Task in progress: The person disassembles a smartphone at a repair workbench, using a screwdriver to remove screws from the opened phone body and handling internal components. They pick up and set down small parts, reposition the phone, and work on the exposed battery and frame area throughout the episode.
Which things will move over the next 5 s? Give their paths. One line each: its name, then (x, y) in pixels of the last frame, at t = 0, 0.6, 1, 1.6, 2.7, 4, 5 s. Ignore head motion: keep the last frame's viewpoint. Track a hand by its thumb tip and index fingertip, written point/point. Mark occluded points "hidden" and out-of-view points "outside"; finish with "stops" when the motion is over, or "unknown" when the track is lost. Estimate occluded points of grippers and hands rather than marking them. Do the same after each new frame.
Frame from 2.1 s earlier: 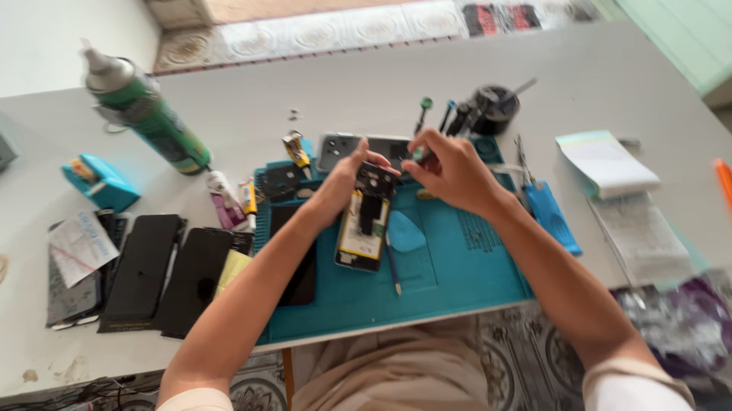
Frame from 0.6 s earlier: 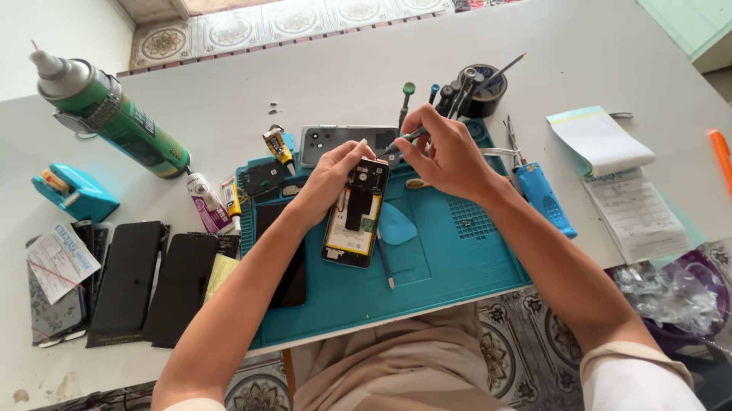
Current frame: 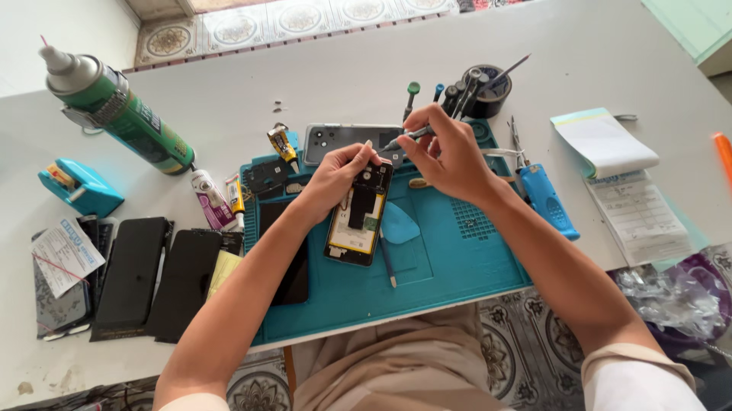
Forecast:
opened smartphone with exposed battery: (359, 212) (358, 212) (358, 212) (359, 213) (363, 214) (370, 223) (377, 229)
gray precision screwdriver with ribbed grip: (412, 136) (411, 137) (411, 137) (410, 140) (405, 145) (413, 155) (409, 164)
left hand: (368, 148)/(377, 168) (367, 146)/(370, 168) (368, 147)/(371, 170) (369, 149)/(371, 171) (340, 143)/(371, 130) (340, 144)/(362, 131) (347, 148)/(369, 135)
right hand: (401, 140)/(409, 128) (400, 141)/(408, 127) (399, 142)/(406, 127) (400, 144)/(404, 127) (390, 154)/(396, 134) (397, 173)/(397, 153) (410, 176)/(412, 160)

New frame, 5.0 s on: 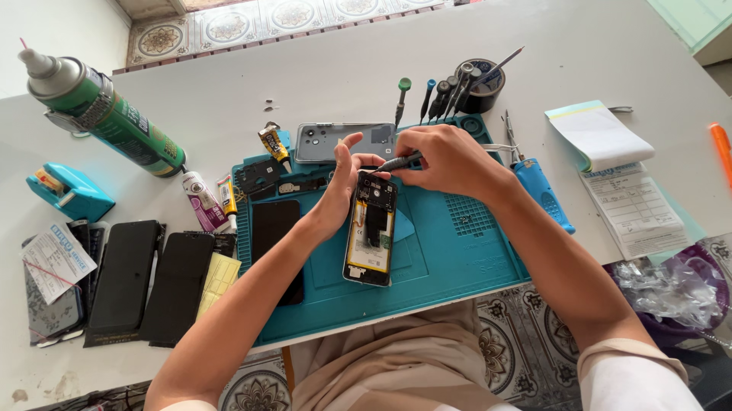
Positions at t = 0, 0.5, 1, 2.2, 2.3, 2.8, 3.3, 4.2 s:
opened smartphone with exposed battery: (371, 228) (373, 230) (376, 234) (352, 239) (352, 239) (352, 239) (352, 239) (336, 227)
gray precision screwdriver with ribbed grip: (400, 162) (404, 165) (403, 154) (333, 129) (335, 131) (342, 134) (339, 128) (308, 117)
dark gray precision screwdriver with round cap: (464, 90) (464, 90) (464, 90) (464, 90) (459, 90) (480, 78) (430, 100) (378, 143)
left hand: (336, 148)/(361, 134) (340, 150)/(364, 136) (343, 154)/(367, 141) (336, 139)/(347, 170) (337, 138)/(346, 171) (345, 142)/(350, 161) (339, 140)/(336, 178) (310, 125)/(318, 161)
right hand: (402, 175)/(404, 158) (391, 179)/(395, 165) (379, 168)/(392, 160) (465, 90)/(485, 54) (451, 94)/(461, 83) (472, 65)/(482, 69) (425, 94)/(433, 95) (378, 147)/(380, 140)

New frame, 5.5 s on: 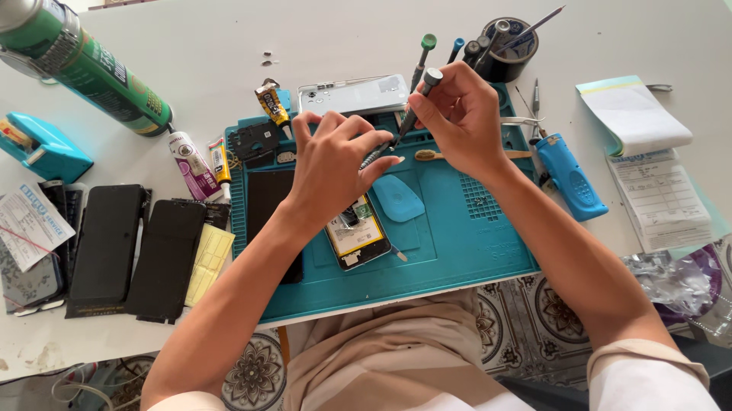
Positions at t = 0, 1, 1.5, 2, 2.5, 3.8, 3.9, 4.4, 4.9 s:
gray precision screwdriver with ribbed grip: (377, 153) hidden hidden hidden (381, 172) stops
dark gray precision screwdriver with round cap: (417, 103) (426, 97) (424, 97) (397, 131) (424, 101) (421, 108) stops
left hand: (399, 162)/(387, 140) (397, 157)/(393, 157) (391, 156)/(389, 155) (380, 152)/(382, 148) (403, 154)/(397, 141) (401, 153)/(377, 154) stops
right hand: (412, 97)/(424, 94) (420, 94)/(435, 90) (417, 97)/(431, 91) (395, 130)/(401, 122) (423, 94)/(426, 88) (418, 103)/(425, 95) (418, 103)/(425, 93) (415, 107)/(421, 98) (415, 108)/(421, 100)

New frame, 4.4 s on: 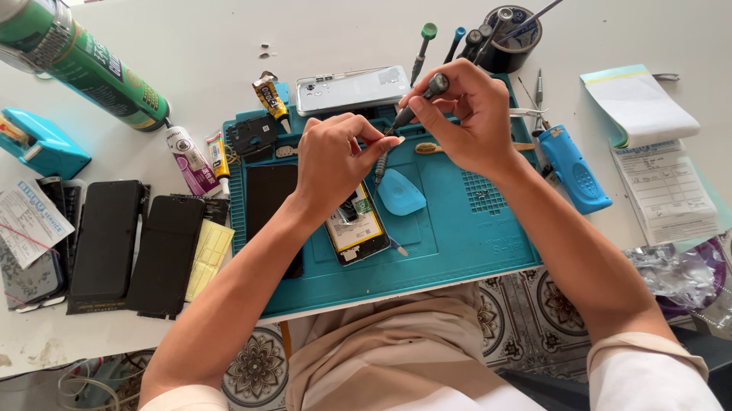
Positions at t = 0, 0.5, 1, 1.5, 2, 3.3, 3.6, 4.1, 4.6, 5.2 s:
gray precision screwdriver with ribbed grip: (381, 164) (381, 164) (381, 164) (381, 164) (381, 164) (383, 138) (379, 138) (377, 155) stops
dark gray precision screwdriver with round cap: (420, 103) (418, 104) (415, 106) (413, 106) (406, 96) (402, 96) (402, 95) (415, 84) (430, 71) (429, 76)
left hand: (401, 146)/(376, 149) (400, 146)/(377, 149) (399, 145)/(376, 147) (399, 144)/(374, 146) (406, 142)/(385, 136) (396, 142)/(392, 123) (393, 142)/(388, 128) (400, 132)/(392, 125) (400, 125)/(397, 122) (412, 123)/(403, 119)
right hand: (415, 99)/(421, 90) (415, 100)/(421, 91) (410, 104)/(417, 94) (408, 106)/(412, 87) (398, 114)/(406, 64) (396, 107)/(399, 67) (396, 106)/(399, 67) (409, 94)/(425, 50) (420, 81)/(442, 30) (421, 86)/(436, 40)

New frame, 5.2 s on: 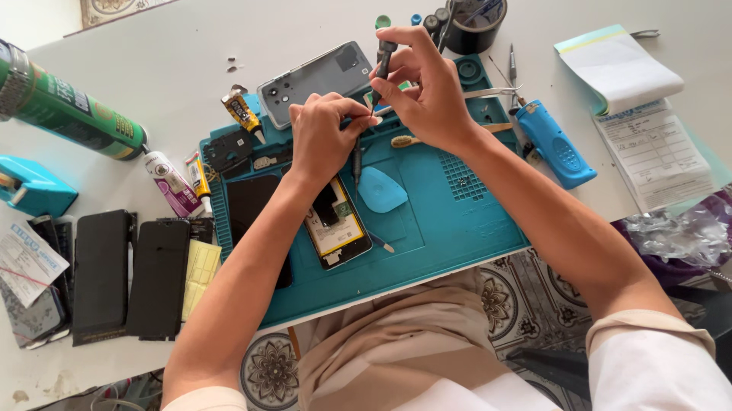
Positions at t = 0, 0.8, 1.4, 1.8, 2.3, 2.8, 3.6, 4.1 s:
dark gray precision screwdriver with round cap: (382, 72) (397, 54) (419, 61) (463, 162) (419, 202) (386, 253) (373, 246) (387, 234)
left hand: (377, 120)/(369, 117) (360, 108)/(354, 109) (415, 179)/(408, 176) (430, 195)/(417, 186) (348, 209)/(352, 222) (309, 245)/(331, 249) (315, 249)/(340, 269) (323, 245)/(352, 261)
right hand: (377, 83)/(382, 35) (386, 72)/(411, 26) (423, 81)/(447, 33) (453, 167)/(493, 135) (413, 210)/(461, 183) (379, 261)/(422, 250) (372, 257)/(402, 228) (383, 243)/(414, 203)

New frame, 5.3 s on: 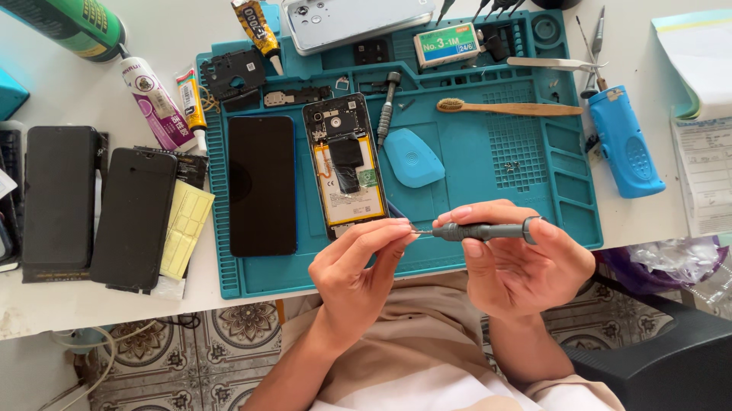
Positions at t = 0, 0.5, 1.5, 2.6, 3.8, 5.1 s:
dark gray precision screwdriver with round cap: (485, 231) (483, 229) (456, 15) (436, 18) (433, 24) (439, 20)
left hand: (407, 233)/(403, 223) (421, 247)/(395, 216) (419, 97)/(416, 66) (414, 78)/(417, 64) (414, 73)/(418, 62) (411, 79)/(413, 64)
right hand: (469, 239)/(540, 216) (466, 229)/(545, 204) (442, 28)/outside (425, 34)/outside (418, 33)/outside (422, 31)/outside

